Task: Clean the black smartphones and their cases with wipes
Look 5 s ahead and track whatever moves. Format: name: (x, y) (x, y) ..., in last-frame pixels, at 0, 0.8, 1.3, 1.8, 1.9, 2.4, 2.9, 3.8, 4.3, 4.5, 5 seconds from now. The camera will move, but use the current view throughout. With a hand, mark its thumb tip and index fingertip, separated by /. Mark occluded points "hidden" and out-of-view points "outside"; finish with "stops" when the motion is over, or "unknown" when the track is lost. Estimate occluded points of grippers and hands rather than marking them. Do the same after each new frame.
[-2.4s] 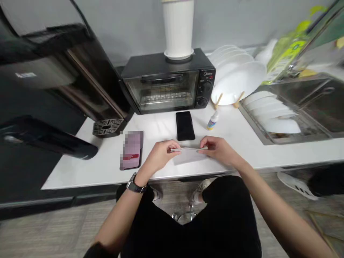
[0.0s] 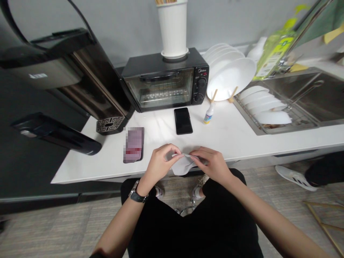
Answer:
grey cleaning cloth: (183, 164) (188, 151) (186, 150) (185, 151) (185, 150) (184, 148) (187, 147) stops
small white spray bottle: (209, 115) (209, 115) (209, 115) (209, 115) (209, 115) (209, 115) (210, 113) (204, 180) (225, 147) (221, 150) (200, 141)
left hand: (183, 155)/(179, 155) (174, 141)/(175, 133) (180, 159)/(185, 143) (180, 160)/(185, 143) (180, 160)/(184, 143) (179, 159)/(183, 141) (179, 162)/(181, 140) (187, 174)/(176, 182) (170, 138)/(165, 152) stops
right hand: (192, 157)/(189, 157) (198, 139)/(194, 131) (194, 155)/(188, 140) (187, 147)/(183, 133) (187, 146)/(183, 132) (193, 154)/(186, 138) (203, 117)/(207, 111) (208, 180)/(210, 174) (225, 141)/(216, 144) (220, 141)/(211, 129) (195, 144)/(185, 136)

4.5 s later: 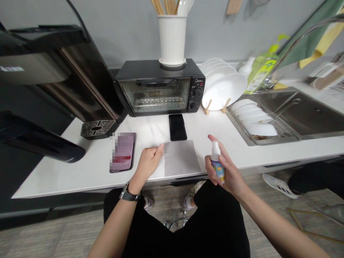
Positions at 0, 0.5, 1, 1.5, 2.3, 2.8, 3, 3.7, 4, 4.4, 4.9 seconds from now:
small white spray bottle: (218, 163) (196, 151) (193, 152) (194, 154) (208, 171) (221, 118) stops
black smartphone: (177, 127) (177, 127) (177, 127) (177, 127) (177, 127) (177, 127) (177, 127) (174, 127) (176, 125) (186, 127) (186, 128)
left hand: (164, 146)/(157, 161) (165, 148)/(158, 161) (166, 148)/(158, 162) (165, 147)/(158, 162) (212, 172)/(200, 169) (176, 162)/(177, 151) (176, 164)/(176, 150) (175, 139)/(173, 135) (172, 136)/(170, 121) (179, 138)/(181, 118) (179, 138)/(181, 120)
right hand: (218, 154)/(207, 140) (191, 154)/(181, 146) (189, 154)/(179, 147) (190, 156)/(181, 150) (204, 176)/(191, 164) (213, 123)/(223, 106) (211, 125)/(223, 109) (193, 159)/(188, 156) (193, 159)/(188, 156) (200, 114)/(192, 116) (196, 111)/(188, 120)

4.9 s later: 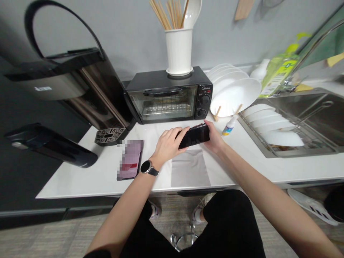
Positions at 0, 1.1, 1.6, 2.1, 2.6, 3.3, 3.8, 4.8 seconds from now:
grey cleaning cloth: (189, 168) (189, 168) (189, 168) (189, 168) (189, 168) (189, 168) (198, 156) (196, 156)
black smartphone: (193, 136) (190, 127) (180, 123) (177, 122) (179, 135) (184, 136) stops
translucent black-rimmed phone case: hidden (193, 131) (192, 130) (198, 133) (193, 132) (170, 160) (192, 165) (189, 167)
left hand: (186, 147)/(188, 128) (189, 142)/(181, 120) (185, 136)/(174, 117) (177, 132)/(167, 115) (182, 143)/(182, 131) (169, 174)/(158, 153) (188, 177)/(183, 152) (184, 179)/(180, 151)
right hand: (204, 119)/(195, 127) (205, 116)/(198, 121) (201, 121)/(197, 119) (211, 118)/(209, 116) (206, 121)/(206, 116) (197, 159)/(199, 149) (205, 166)/(202, 164) (186, 179)/(193, 159)

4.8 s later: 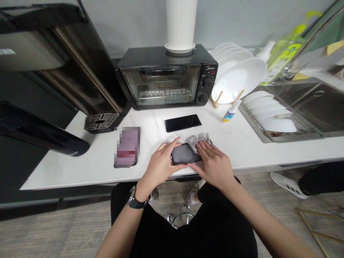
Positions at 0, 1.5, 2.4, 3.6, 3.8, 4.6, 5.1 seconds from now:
grey cleaning cloth: (197, 142) (199, 146) (179, 153) (204, 150) (199, 148) (182, 153) (205, 150)
translucent black-rimmed phone case: (190, 153) (191, 153) (195, 155) (193, 156) (193, 156) (197, 155) (194, 156)
right hand: (187, 165)/(194, 145) (189, 163)/(197, 146) (175, 167)/(174, 155) (208, 163)/(203, 152) (185, 165)/(191, 150) (169, 173)/(177, 154) (204, 163)/(204, 148)

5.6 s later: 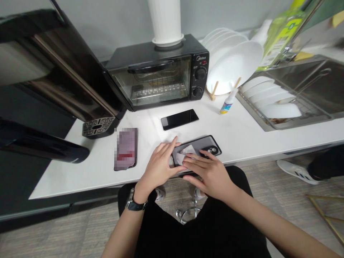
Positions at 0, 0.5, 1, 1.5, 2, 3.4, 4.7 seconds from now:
grey cleaning cloth: (186, 154) (173, 151) (205, 141) (195, 150) (177, 155) (180, 155) (177, 153)
right hand: (186, 174)/(184, 164) (160, 176)/(167, 157) (199, 154)/(200, 142) (201, 162)/(195, 153) (166, 175)/(169, 160) (172, 180)/(174, 163) (170, 186)/(173, 159)

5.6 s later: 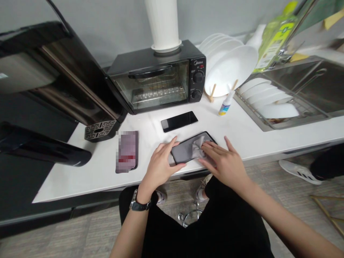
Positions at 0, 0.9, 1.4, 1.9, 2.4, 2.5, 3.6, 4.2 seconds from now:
grey cleaning cloth: (199, 147) (192, 145) (204, 144) (198, 151) (186, 157) (207, 143) (182, 156) (177, 158)
right hand: (202, 159)/(200, 149) (177, 164)/(185, 149) (202, 155)/(202, 142) (203, 159)/(202, 149) (189, 173)/(188, 160) (202, 159)/(203, 147) (179, 184)/(182, 161) (168, 188)/(174, 160)

